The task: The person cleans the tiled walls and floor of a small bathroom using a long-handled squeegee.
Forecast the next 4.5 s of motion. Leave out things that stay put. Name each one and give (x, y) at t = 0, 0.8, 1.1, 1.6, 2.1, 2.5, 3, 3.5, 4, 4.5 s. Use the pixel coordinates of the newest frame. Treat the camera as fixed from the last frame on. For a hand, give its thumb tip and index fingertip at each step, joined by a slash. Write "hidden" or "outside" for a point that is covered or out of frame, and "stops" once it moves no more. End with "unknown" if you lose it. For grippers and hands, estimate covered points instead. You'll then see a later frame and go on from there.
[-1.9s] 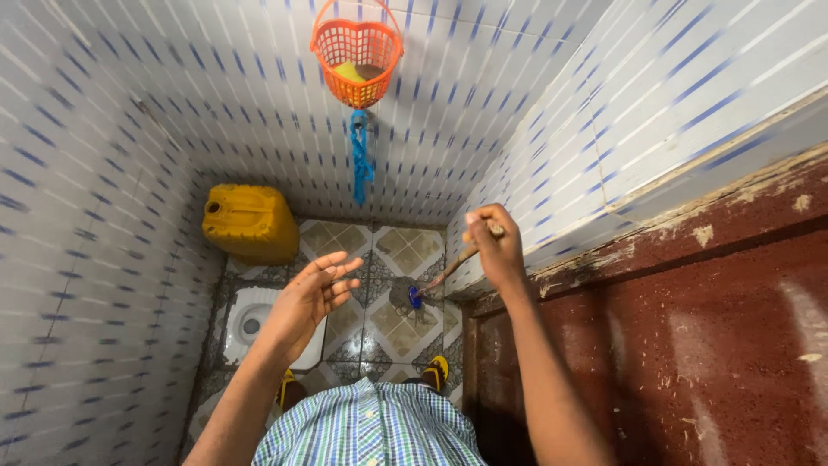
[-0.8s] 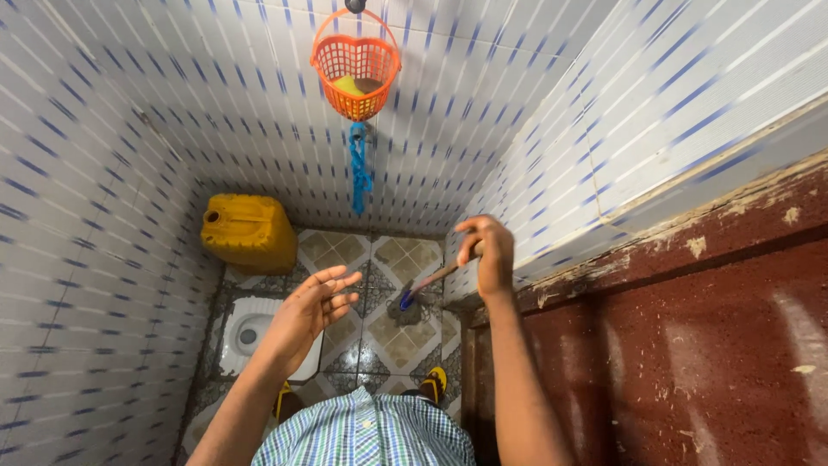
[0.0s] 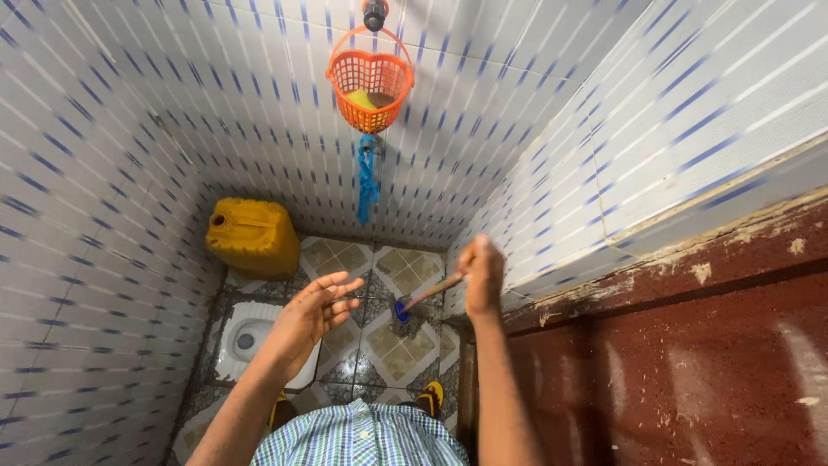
wooden-handled mop with blue head: (432, 291) (419, 299) (415, 298) (413, 297) (413, 292) (421, 291) (424, 285) (421, 284) (417, 288) (419, 294)
left hand: (328, 288)/(347, 275) (312, 281)/(331, 266) (314, 283)/(332, 267) (307, 285)/(326, 269) stops
right hand: (482, 241)/(470, 260) (464, 241)/(458, 249) (440, 248)/(439, 259) (453, 243)/(442, 256) (446, 245)/(432, 250) (480, 236)/(460, 242) (504, 235)/(480, 239) (495, 234)/(477, 244) (488, 230)/(473, 239) (496, 236)/(489, 250)

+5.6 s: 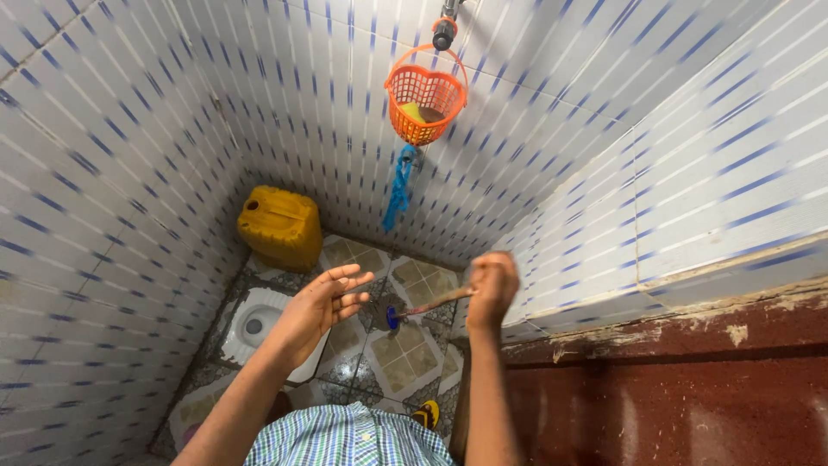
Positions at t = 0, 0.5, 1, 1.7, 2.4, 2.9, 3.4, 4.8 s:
wooden-handled mop with blue head: (433, 304) (434, 299) (429, 292) (400, 291) (374, 275) (311, 244) (331, 254) (420, 314)
left hand: (340, 279)/(357, 268) (342, 279)/(360, 268) (341, 279)/(360, 268) (332, 279)/(351, 269) (277, 289)/(296, 274) (244, 296)/(261, 281) (262, 288)/(281, 273) (391, 288)/(405, 276)
right hand: (489, 258)/(477, 267) (495, 261)/(483, 271) (485, 257)/(476, 267) (441, 254)/(427, 250) (418, 195)/(421, 223) (317, 174)/(326, 198) (341, 197)/(355, 223) (440, 281)/(435, 282)

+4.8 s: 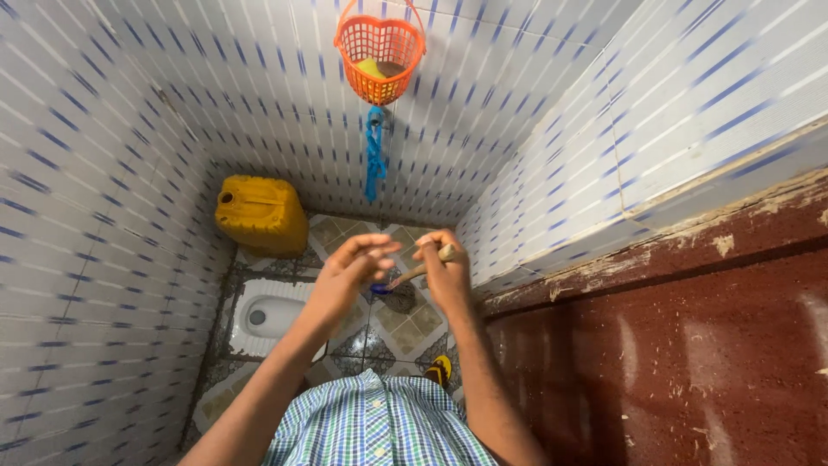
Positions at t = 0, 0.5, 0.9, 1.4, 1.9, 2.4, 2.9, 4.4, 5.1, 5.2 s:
wooden-handled mop with blue head: (409, 276) (379, 242) (384, 251) (383, 254) (382, 256) (381, 258) hidden (378, 267) (349, 264) (338, 267)
left hand: (373, 253)/(386, 240) (384, 247)/(400, 218) (399, 246)/(413, 229) (426, 234)/(442, 234) (383, 228)/(397, 239) (401, 246)/(422, 228) (466, 245)/(489, 239) (236, 259)/(264, 248) (222, 264)/(250, 252) (225, 265)/(252, 253)
right hand: (425, 240)/(419, 243) (357, 270)/(359, 246) (375, 278)/(377, 256) (405, 273)/(404, 258) (349, 276)/(347, 254) (362, 266)/(363, 244) (425, 277)/(432, 251) (440, 216)/(425, 218) (378, 206)/(365, 204) (348, 224)/(335, 230)

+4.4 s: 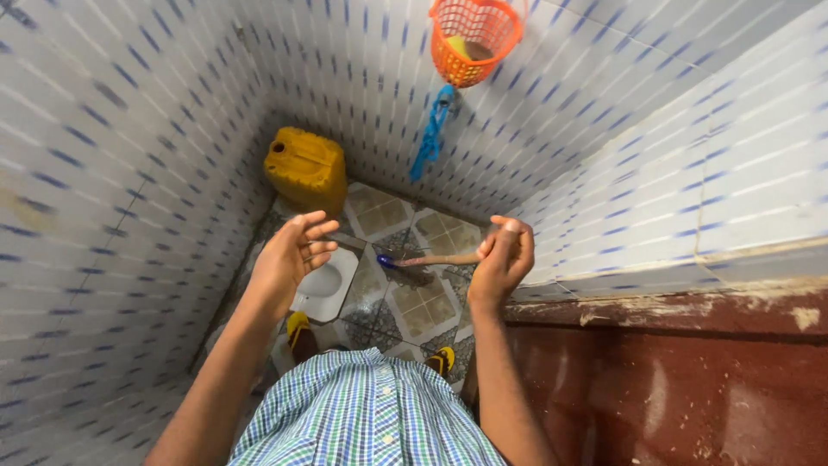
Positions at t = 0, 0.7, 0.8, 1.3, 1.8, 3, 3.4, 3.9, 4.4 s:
wooden-handled mop with blue head: (433, 260) (405, 251) (393, 252) (399, 252) (400, 253) (360, 190) (356, 221) (422, 239) (490, 265)
left hand: (297, 221)/(322, 216) (285, 225)/(309, 217) (287, 226)/(312, 218) (297, 223)/(320, 215) (296, 217)/(323, 207) (265, 240)/(288, 224) (275, 243)/(299, 228) (298, 239)/(323, 225) (340, 238)/(362, 226)
right hand: (511, 224)/(493, 222) (447, 199)/(435, 194) (413, 210)/(398, 213) (428, 204)/(413, 204) (442, 202)/(429, 201) (399, 113)/(398, 145) (350, 188)/(366, 207) (430, 213)/(436, 232) (533, 226)/(533, 254)

